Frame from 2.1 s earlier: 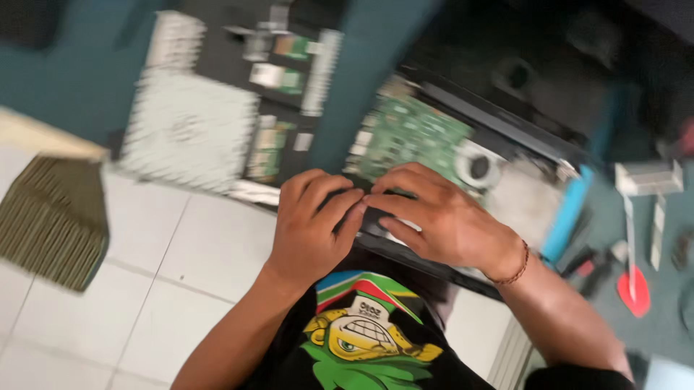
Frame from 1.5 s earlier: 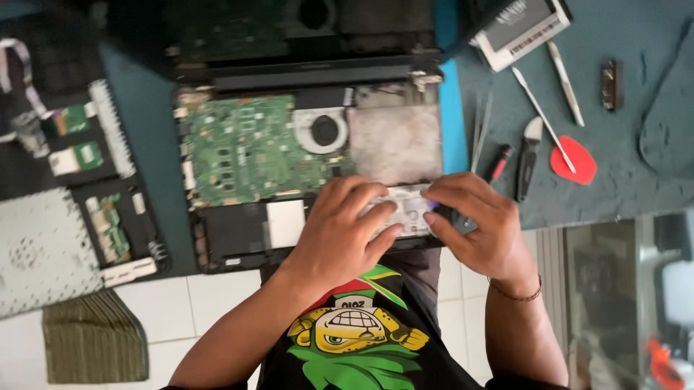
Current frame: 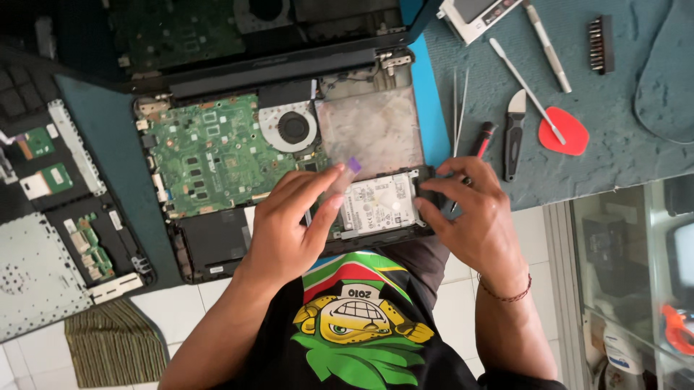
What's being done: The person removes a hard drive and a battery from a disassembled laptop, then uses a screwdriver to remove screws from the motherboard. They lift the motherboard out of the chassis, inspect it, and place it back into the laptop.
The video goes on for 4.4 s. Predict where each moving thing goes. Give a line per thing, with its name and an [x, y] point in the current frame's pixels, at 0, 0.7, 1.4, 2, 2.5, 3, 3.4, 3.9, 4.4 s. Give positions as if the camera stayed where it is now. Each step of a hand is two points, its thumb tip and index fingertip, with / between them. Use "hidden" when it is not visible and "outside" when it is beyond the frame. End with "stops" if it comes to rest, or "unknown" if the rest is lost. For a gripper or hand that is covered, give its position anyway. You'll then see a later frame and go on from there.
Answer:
silver hard drive with white label: [378, 205] [378, 205] [373, 207] [373, 205] [379, 205] [379, 205] [384, 206] [384, 207] [424, 192]
white ribbon cable with purple ends: [338, 182] [373, 193] [376, 196] [376, 196] [376, 196] [376, 196] [376, 196] [376, 196] [379, 206]
left hand: [341, 198]/[344, 168] [356, 208]/[366, 188] [338, 237]/[336, 210] [339, 236]/[336, 212] [347, 233]/[340, 209] [348, 234]/[341, 214] [350, 235]/[348, 210] [348, 230]/[344, 208] [357, 218]/[360, 199]
right hand: [421, 198]/[426, 186] [411, 192]/[426, 193] [417, 213]/[425, 206] [413, 215]/[429, 216] [419, 213]/[431, 211] [415, 210]/[431, 214] [416, 214]/[431, 218] [408, 225]/[419, 193] [459, 202]/[464, 180]

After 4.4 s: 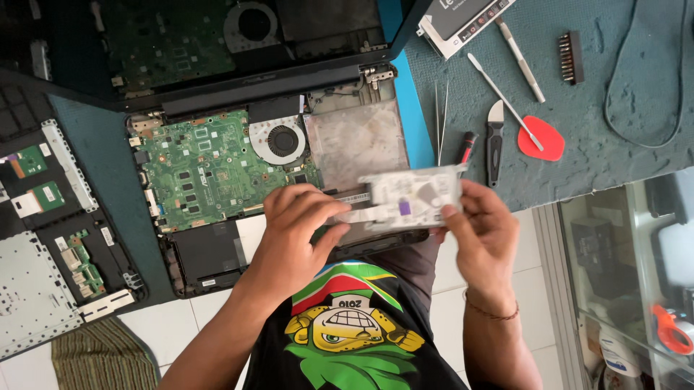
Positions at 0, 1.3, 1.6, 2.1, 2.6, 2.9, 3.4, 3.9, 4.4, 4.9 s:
silver hard drive with white label: [412, 199] [277, 230] [230, 256] [116, 288] [12, 297] [7, 299] [16, 292] stops
white ribbon cable with purple ends: [369, 213] hidden hidden hidden hidden hidden hidden hidden [263, 253] [263, 253]
left hand: [347, 226]/[349, 208] [278, 270]/[202, 240] [228, 300]/[151, 281] [123, 334]/[51, 336] [38, 313]/outside [26, 313]/outside [25, 320]/outside [121, 284]/[131, 277] [157, 275]/[173, 252] [208, 252]/[201, 237]
right hand: [445, 207]/[450, 186] [312, 218]/[307, 190] [272, 279]/[253, 210] [163, 284]/[110, 247] [32, 282]/outside [21, 285]/outside [24, 280]/outside [170, 258]/[139, 231] [267, 215]/[252, 198] [302, 214]/[286, 198]

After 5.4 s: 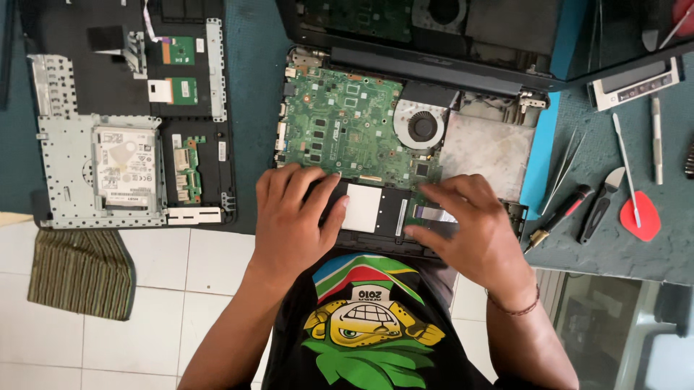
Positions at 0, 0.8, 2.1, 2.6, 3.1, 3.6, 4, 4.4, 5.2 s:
left hand: [348, 197]/[337, 178] [345, 191]/[335, 181] [299, 247]/[282, 210] [314, 217]/[282, 175] [320, 201]/[290, 178] [318, 188]/[288, 179] [320, 187]/[287, 180] [323, 186]/[288, 179] [322, 180]/[289, 177]
right hand: [408, 222]/[423, 187] [388, 215]/[396, 179] [404, 257]/[406, 220] [406, 248]/[407, 219] [372, 217]/[384, 185] [368, 207]/[391, 185] [367, 204]/[391, 184] [371, 209]/[391, 186] [397, 262]/[406, 223]

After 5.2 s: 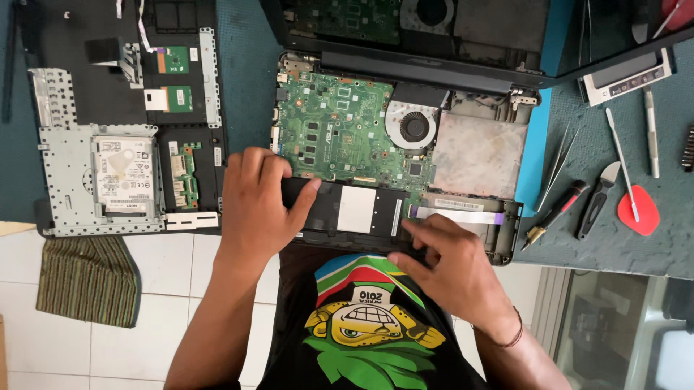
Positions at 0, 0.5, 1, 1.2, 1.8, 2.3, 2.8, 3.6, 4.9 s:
black laptop battery with white patch: [339, 207] [340, 208] [340, 210] [339, 209] [341, 212] [340, 212] [371, 179] [385, 175] [334, 232]
left hand: [315, 180]/[284, 179] [316, 181]/[287, 178] [319, 181]/[287, 180] [317, 179]/[286, 182] [317, 180]/[287, 181] [274, 187]/[291, 177] [257, 193]/[272, 139] [324, 190]/[299, 143] [293, 214]/[295, 193]
right hand: [394, 260]/[402, 221] [400, 264]/[401, 224] [403, 261]/[402, 228] [403, 259]/[402, 228] [404, 255]/[405, 233] [396, 229]/[395, 216] [434, 197]/[430, 194] [441, 187]/[444, 174] [391, 250]/[400, 209]

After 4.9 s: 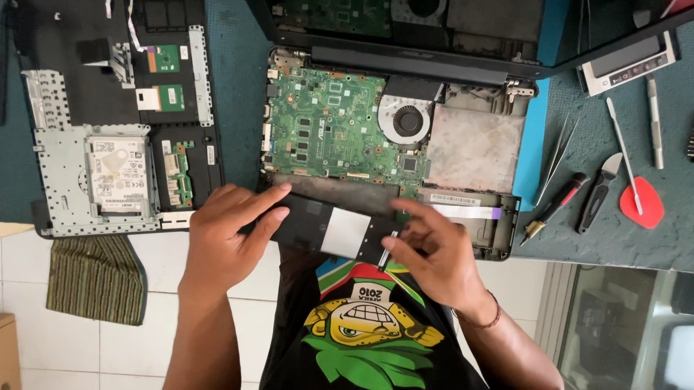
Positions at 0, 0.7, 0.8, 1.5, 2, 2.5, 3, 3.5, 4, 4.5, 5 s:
black laptop battery with white patch: [327, 229] [348, 207] [341, 207] [229, 196] [122, 183] [106, 174] stops
left hand: [285, 211]/[287, 190] [314, 234]/[295, 177] [304, 236]/[285, 183] [213, 243]/[157, 212] [119, 228]/[54, 227] [126, 211]/[55, 223] [110, 212]/[31, 217] [298, 202]/[290, 189] [313, 180]/[284, 136] [358, 196]/[349, 176] [415, 232]/[408, 217]
right hand: [386, 246]/[394, 205] [390, 243]/[409, 192] [384, 234]/[398, 189] [262, 201]/[247, 116] [147, 163]/[84, 130] [111, 149]/[64, 127] [142, 186]/[91, 160] [352, 214]/[343, 177] [478, 186]/[489, 173] [489, 204]/[497, 194] [474, 221]/[489, 206]

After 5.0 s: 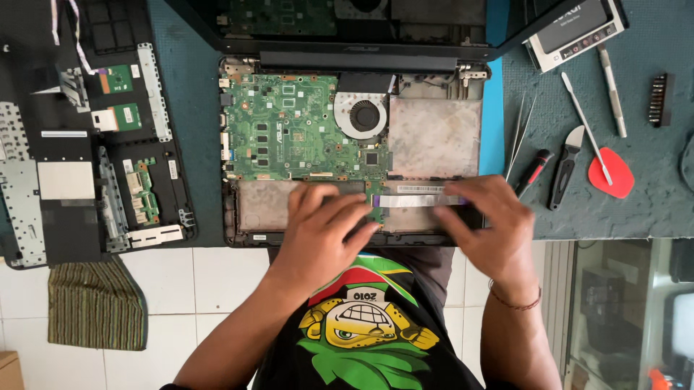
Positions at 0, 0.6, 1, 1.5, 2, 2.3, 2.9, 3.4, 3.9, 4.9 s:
black and red screwdriver: [531, 175] [531, 175] [531, 175] [531, 175] [531, 175] [531, 175] [531, 192] [505, 209] [465, 219] [406, 228]
left hand: [379, 223]/[371, 208] [375, 225]/[366, 215] [379, 220]/[371, 204] [381, 215]/[372, 199] [451, 234]/[445, 215] [494, 258]/[510, 227] [521, 279]/[515, 261] [489, 238]/[483, 222] [419, 229]/[423, 227] [359, 243]/[357, 245]
right hand: [436, 205]/[448, 189] [396, 208]/[398, 195] [406, 202]/[405, 191] [465, 189]/[469, 184] [522, 185]/[531, 184] [506, 198]/[531, 204] [516, 215]/[523, 221] [481, 226]/[490, 207] [427, 224]/[439, 216] [375, 243]/[379, 230]

